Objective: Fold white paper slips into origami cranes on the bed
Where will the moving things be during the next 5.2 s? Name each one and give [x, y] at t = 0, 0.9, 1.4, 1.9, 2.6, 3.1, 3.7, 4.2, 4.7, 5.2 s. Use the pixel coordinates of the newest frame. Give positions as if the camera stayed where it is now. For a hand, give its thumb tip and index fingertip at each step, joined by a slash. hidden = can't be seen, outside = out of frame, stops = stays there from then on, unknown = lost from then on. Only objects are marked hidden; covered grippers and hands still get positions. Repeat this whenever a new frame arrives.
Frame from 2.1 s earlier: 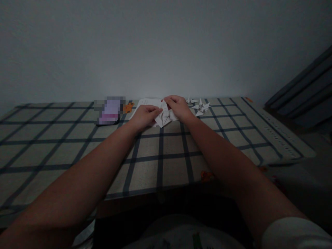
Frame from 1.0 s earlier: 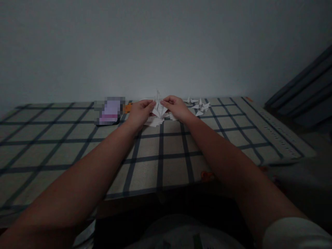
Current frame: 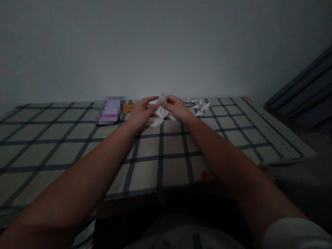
left hand: [160, 106]/[159, 98] [163, 105]/[163, 102] [163, 108]/[160, 110] [163, 109]/[162, 111] [164, 111]/[162, 112] [160, 107]/[159, 101] [157, 102]/[154, 101] [159, 104]/[153, 96] stops
right hand: [158, 103]/[161, 103] [159, 97]/[164, 101] [159, 97]/[165, 101] [161, 96]/[165, 100] [162, 95]/[166, 99] [161, 99]/[163, 100] [162, 100]/[162, 100] [159, 101]/[163, 101] [161, 98]/[161, 99] [158, 102]/[162, 106]

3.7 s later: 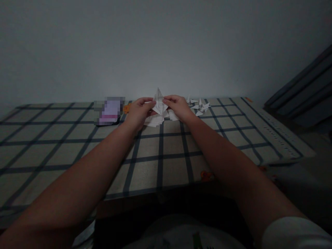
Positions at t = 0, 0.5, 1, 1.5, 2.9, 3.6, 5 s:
left hand: [157, 103]/[154, 101] [158, 104]/[153, 96] [160, 108]/[155, 97] [158, 106]/[154, 96] [158, 102]/[156, 104] [158, 104]/[154, 109] [148, 92]/[147, 104]
right hand: [161, 100]/[162, 100] [159, 102]/[162, 102] [161, 99]/[161, 100] [158, 102]/[162, 106] [157, 110]/[158, 110] [158, 105]/[162, 110] [159, 104]/[164, 109]

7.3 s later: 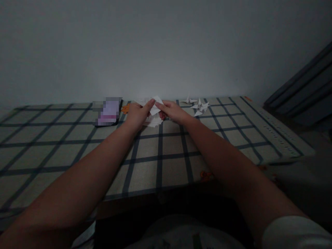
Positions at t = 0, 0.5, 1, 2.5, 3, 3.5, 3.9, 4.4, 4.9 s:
partly folded white paper crane: [155, 105] [154, 104] [151, 102] [151, 105] [150, 107] [150, 110] [150, 111] [152, 110] [154, 111]
left hand: [154, 101]/[150, 112] [151, 98]/[148, 112] [147, 96]/[145, 108] [147, 98]/[150, 97] [149, 106]/[147, 95] [148, 105]/[149, 96] [150, 106]/[151, 97] [150, 106]/[152, 97] [153, 106]/[154, 96]
right hand: [154, 104]/[160, 112] [156, 103]/[161, 112] [158, 98]/[161, 107] [155, 112]/[156, 111] [153, 117]/[152, 103] [158, 111]/[152, 104] [158, 111]/[153, 104] [159, 112]/[153, 104] [160, 111]/[152, 109]

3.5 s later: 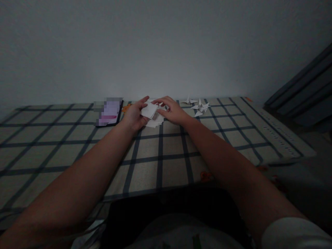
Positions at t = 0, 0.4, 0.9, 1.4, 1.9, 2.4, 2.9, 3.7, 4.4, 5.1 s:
partly folded white paper crane: [150, 110] [150, 111] [152, 111] [154, 112] [158, 107] [158, 108] [158, 111] [154, 114] [154, 114] [155, 111]
left hand: [148, 106]/[149, 97] [150, 106]/[151, 97] [150, 106]/[152, 97] [153, 106]/[154, 97] [154, 99]/[154, 97] [156, 103]/[156, 96] [159, 115]/[157, 104] [154, 111]/[154, 109] [154, 111]/[154, 109] [152, 109]/[150, 111]
right hand: [158, 111]/[152, 104] [158, 112]/[153, 104] [159, 113]/[153, 104] [160, 112]/[152, 109] [159, 105]/[161, 109] [159, 107]/[162, 111] [156, 109]/[158, 110] [155, 111]/[153, 111] [154, 109]/[154, 111] [156, 106]/[158, 111]

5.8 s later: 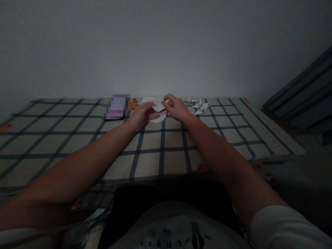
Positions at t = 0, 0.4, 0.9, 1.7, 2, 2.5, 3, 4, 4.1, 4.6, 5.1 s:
left hand: [155, 103]/[157, 103] [158, 108]/[156, 107] [158, 108]/[156, 108] [157, 106]/[156, 106] [157, 107]/[156, 106] [158, 108]/[156, 109] [156, 107]/[155, 109] [158, 107]/[156, 108] [159, 108]/[156, 108] [157, 110]/[155, 112] [158, 109]/[157, 109]
right hand: [161, 103]/[163, 104] [160, 109]/[161, 108] [160, 107]/[162, 107] [161, 103]/[158, 102] [161, 104]/[159, 105] [159, 108]/[157, 105] [159, 108]/[157, 106] [160, 108]/[157, 106] [159, 108]/[158, 107] [158, 111]/[159, 108] [159, 109]/[159, 106]

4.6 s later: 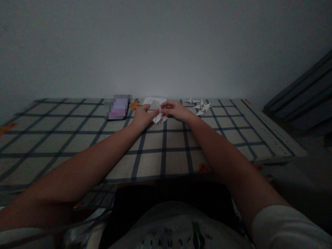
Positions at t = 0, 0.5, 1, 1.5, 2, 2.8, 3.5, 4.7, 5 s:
partly folded white paper crane: [156, 111] [159, 112] [158, 111] [165, 114] stops
left hand: [159, 111]/[157, 112] [160, 110]/[159, 110] [160, 109]/[159, 111] [166, 114]/[165, 115] [168, 114]/[165, 118] [167, 114]/[165, 116] [161, 110]/[166, 110] [169, 112]/[167, 115] [170, 114]/[166, 117]
right hand: [160, 112]/[161, 109] [161, 109]/[161, 106] [160, 109]/[161, 108] [166, 113]/[167, 112] stops

